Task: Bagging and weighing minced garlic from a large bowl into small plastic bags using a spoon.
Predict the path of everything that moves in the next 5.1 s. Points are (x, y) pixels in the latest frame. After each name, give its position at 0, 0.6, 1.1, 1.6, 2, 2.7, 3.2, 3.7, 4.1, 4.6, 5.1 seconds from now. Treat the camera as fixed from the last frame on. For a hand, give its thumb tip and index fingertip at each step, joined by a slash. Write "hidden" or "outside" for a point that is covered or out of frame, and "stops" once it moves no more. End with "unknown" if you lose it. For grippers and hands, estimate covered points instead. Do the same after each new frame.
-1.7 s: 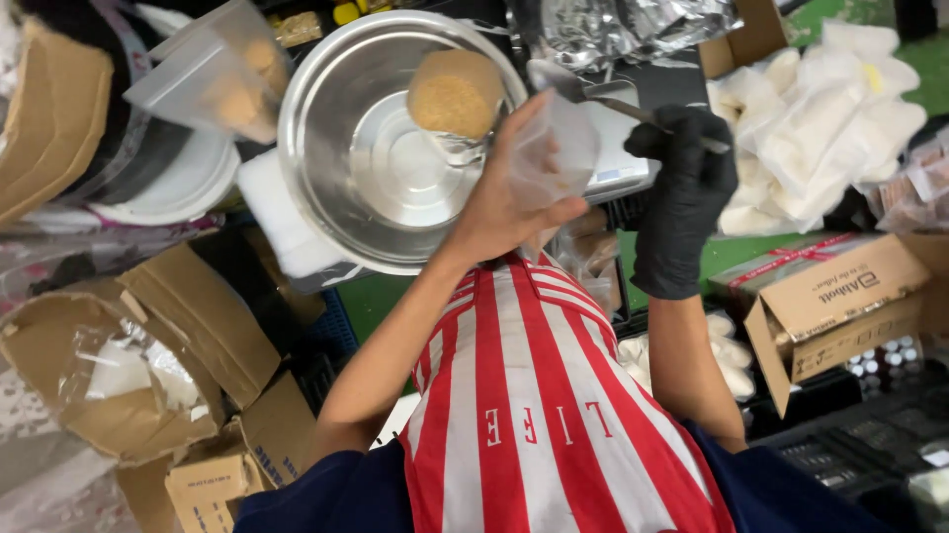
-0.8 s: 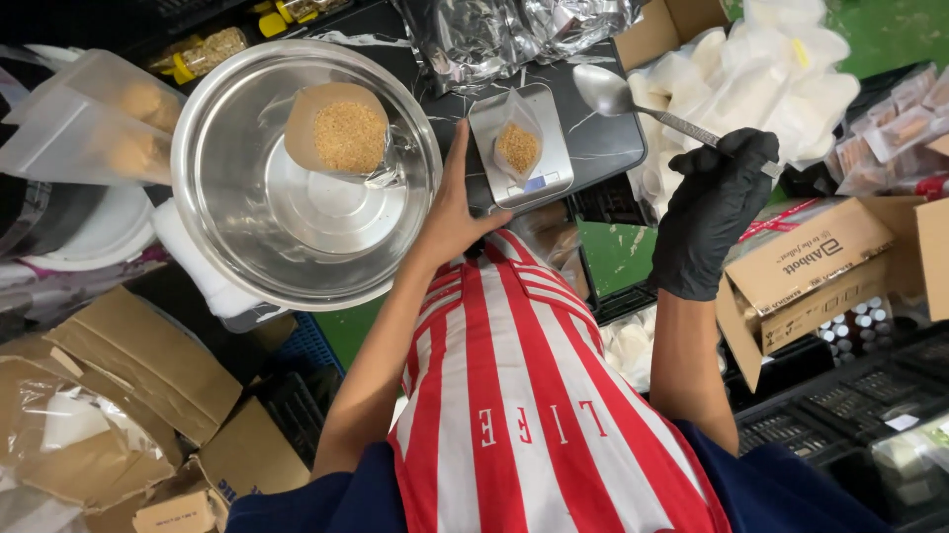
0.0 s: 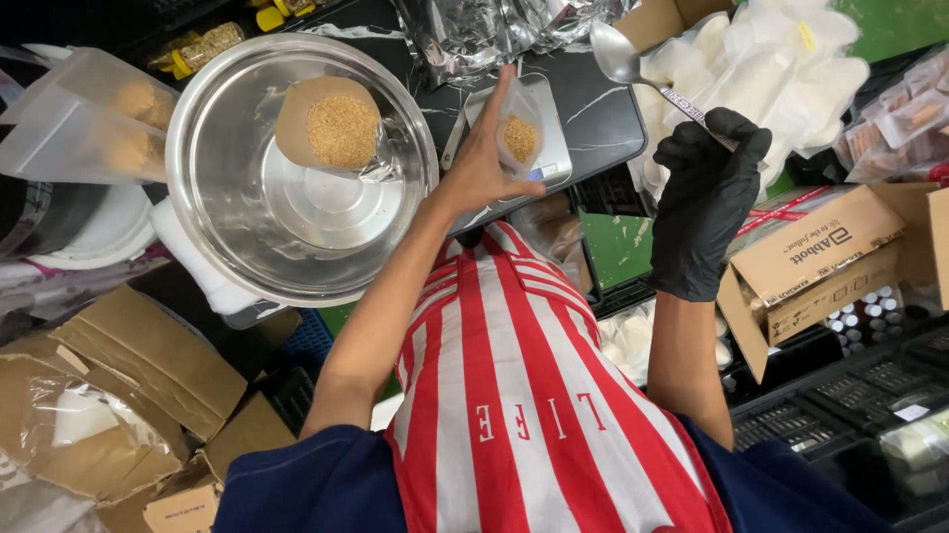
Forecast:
small translucent plastic bag of minced garlic: (517, 133) (361, 251) (245, 221) (253, 210) (291, 180) (452, 149) (518, 120) (517, 121) (517, 121) (517, 121) (538, 114)
metal spoon: (670, 95) (457, 135) (312, 139) (334, 156) (275, 222) (606, 161) (667, 153) (611, 113) (641, 121) (665, 116) (675, 136)
left hand: (546, 194)/(502, 70) (413, 266)/(320, 172) (283, 226)/(188, 191) (292, 221)/(201, 180) (326, 198)/(235, 153) (467, 191)/(415, 99) (551, 189)/(476, 74) (490, 207)/(476, 178) (491, 200)/(456, 171) (496, 190)/(467, 122) (552, 146)/(528, 67)
right hand: (761, 140)/(712, 122) (527, 126)/(501, 129) (324, 123)/(323, 131) (383, 160)/(364, 162) (318, 244)/(307, 241) (668, 237)/(645, 207) (728, 221)/(698, 194) (688, 167)/(653, 146) (712, 174)/(679, 149) (738, 168)/(701, 144) (741, 179)/(702, 167)

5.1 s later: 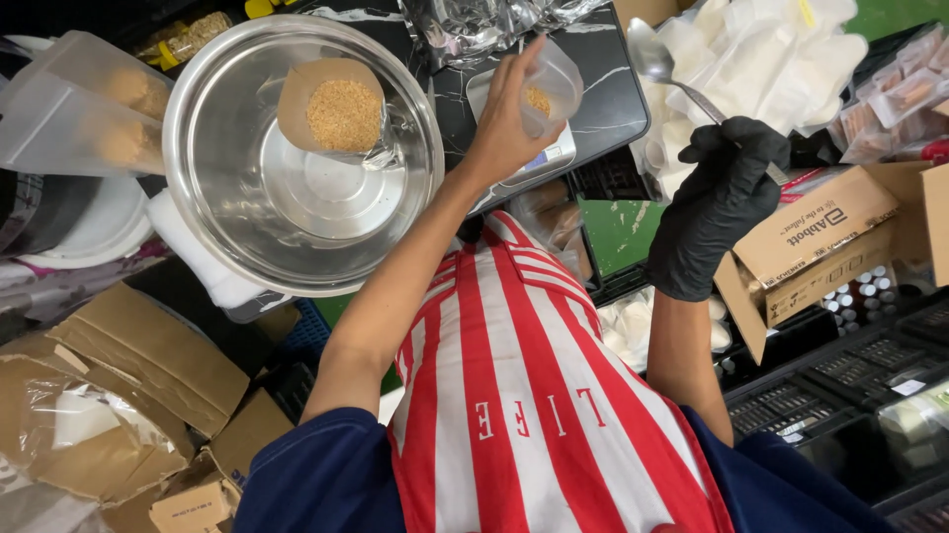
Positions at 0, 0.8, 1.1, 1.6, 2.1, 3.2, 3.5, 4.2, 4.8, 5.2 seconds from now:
small translucent plastic bag of minced garlic: (547, 92) (225, 200) (239, 204) (260, 181) (259, 177) (265, 169) (261, 181) (540, 104) stops
metal spoon: (700, 102) (331, 142) (324, 137) (329, 134) (333, 129) (284, 197) (309, 186) (679, 125) (384, 123) (373, 145)
left hand: (564, 123)/(541, 39) (257, 200)/(157, 173) (298, 221)/(170, 173) (306, 198)/(208, 148) (308, 194)/(215, 146) (326, 188)/(229, 139) (319, 190)/(230, 141) (566, 132)/(525, 51) (373, 203)/(334, 190) (304, 167)/(313, 166)
right hand: (770, 143)/(727, 134) (340, 139)/(331, 138) (349, 124)/(341, 128) (352, 125)/(343, 127) (358, 115)/(348, 120) (321, 216)/(322, 223) (353, 203)/(358, 224) (788, 176)/(737, 166) (402, 148)/(380, 136) (387, 174)/(368, 169)

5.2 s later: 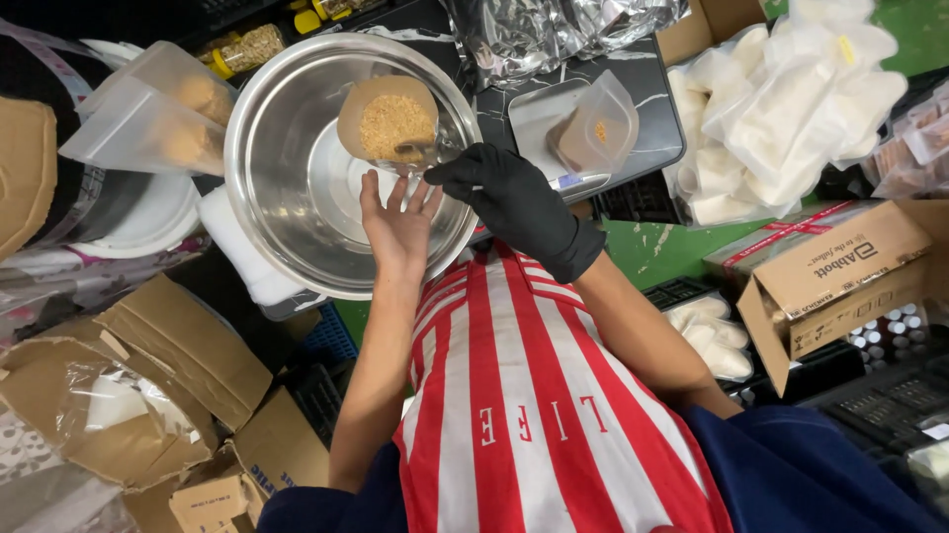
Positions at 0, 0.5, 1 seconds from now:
small translucent plastic bag of minced garlic: (596, 127) (596, 127) (618, 124)
metal spoon: (440, 158) (440, 154) (671, 99)
left hand: (365, 174)/(368, 174) (438, 200)/(424, 179) (626, 175)/(610, 81)
right hand: (451, 186)/(435, 180) (459, 189)/(444, 173) (772, 134)/(718, 115)

